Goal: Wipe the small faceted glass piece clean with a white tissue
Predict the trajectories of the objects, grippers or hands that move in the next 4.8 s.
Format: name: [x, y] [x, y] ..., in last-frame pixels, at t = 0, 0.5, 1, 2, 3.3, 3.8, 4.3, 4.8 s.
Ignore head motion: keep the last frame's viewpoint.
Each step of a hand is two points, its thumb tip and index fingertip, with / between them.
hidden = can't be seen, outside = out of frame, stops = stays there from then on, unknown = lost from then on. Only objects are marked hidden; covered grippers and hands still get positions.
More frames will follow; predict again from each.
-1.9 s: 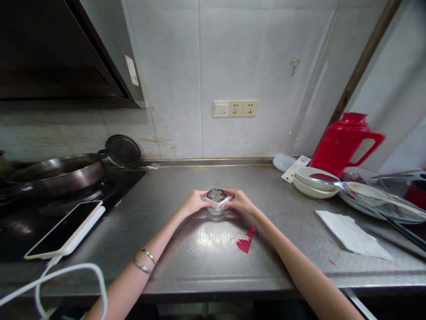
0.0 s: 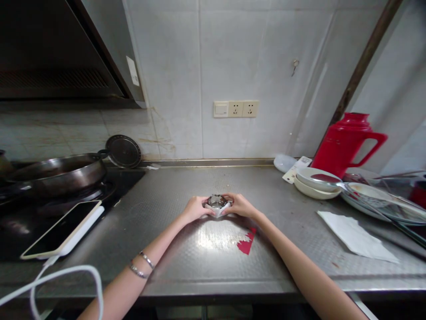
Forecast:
small folded white tissue: [221, 210] [221, 210] [220, 210] [221, 194] [214, 197] [214, 194] [217, 203] [216, 202]
left hand: [215, 214]/[215, 202] [215, 215]/[215, 203] [215, 214]/[215, 202] [212, 194]/[211, 193] [212, 193]/[214, 197] [207, 189]/[209, 195] [222, 216]/[211, 190] [221, 216]/[216, 197]
right hand: [222, 215]/[220, 197] [222, 215]/[219, 197] [223, 215]/[219, 197] [226, 194]/[228, 197] [219, 196]/[219, 199] [218, 192]/[217, 197] [222, 205]/[220, 209] [222, 211]/[220, 213]

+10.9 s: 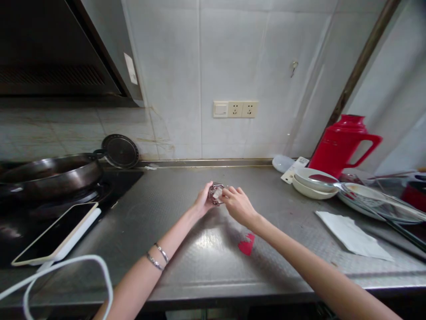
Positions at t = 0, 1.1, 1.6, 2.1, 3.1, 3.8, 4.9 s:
small folded white tissue: [218, 193] [215, 197] [212, 199] [217, 198] stops
right hand: [226, 203]/[221, 203] [224, 203]/[222, 204] [213, 207]/[215, 207] [225, 204]/[223, 205] [229, 205]/[226, 206] [225, 208]/[219, 206] [223, 205]/[219, 203]

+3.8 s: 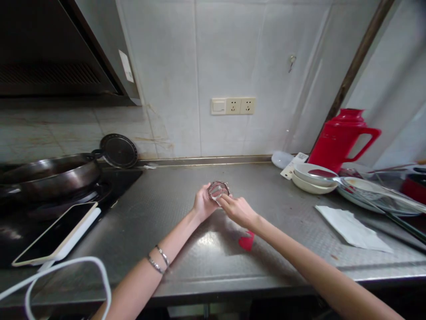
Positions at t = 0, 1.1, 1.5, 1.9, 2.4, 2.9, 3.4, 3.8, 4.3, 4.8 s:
right hand: [224, 205]/[219, 203] [222, 201]/[219, 200] [227, 199]/[228, 201] [221, 208]/[214, 206] [227, 202]/[225, 203] [216, 207]/[212, 204] [226, 198]/[224, 199] [220, 203]/[216, 203] [225, 202]/[222, 202] [223, 207]/[218, 207]

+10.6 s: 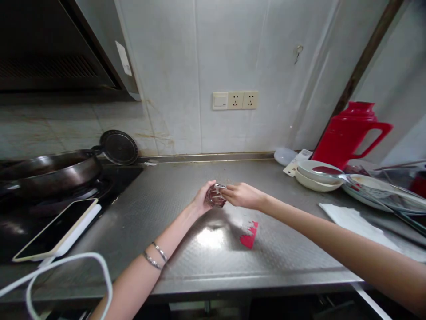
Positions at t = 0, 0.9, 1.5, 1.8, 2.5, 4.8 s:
small folded white tissue: [220, 191] [222, 196] [221, 197] [220, 197] [218, 192] [222, 175]
right hand: [227, 198]/[227, 200] [224, 209]/[218, 206] [228, 205]/[227, 207] [231, 203]/[227, 205] [223, 187]/[222, 193] [228, 182]/[221, 177]

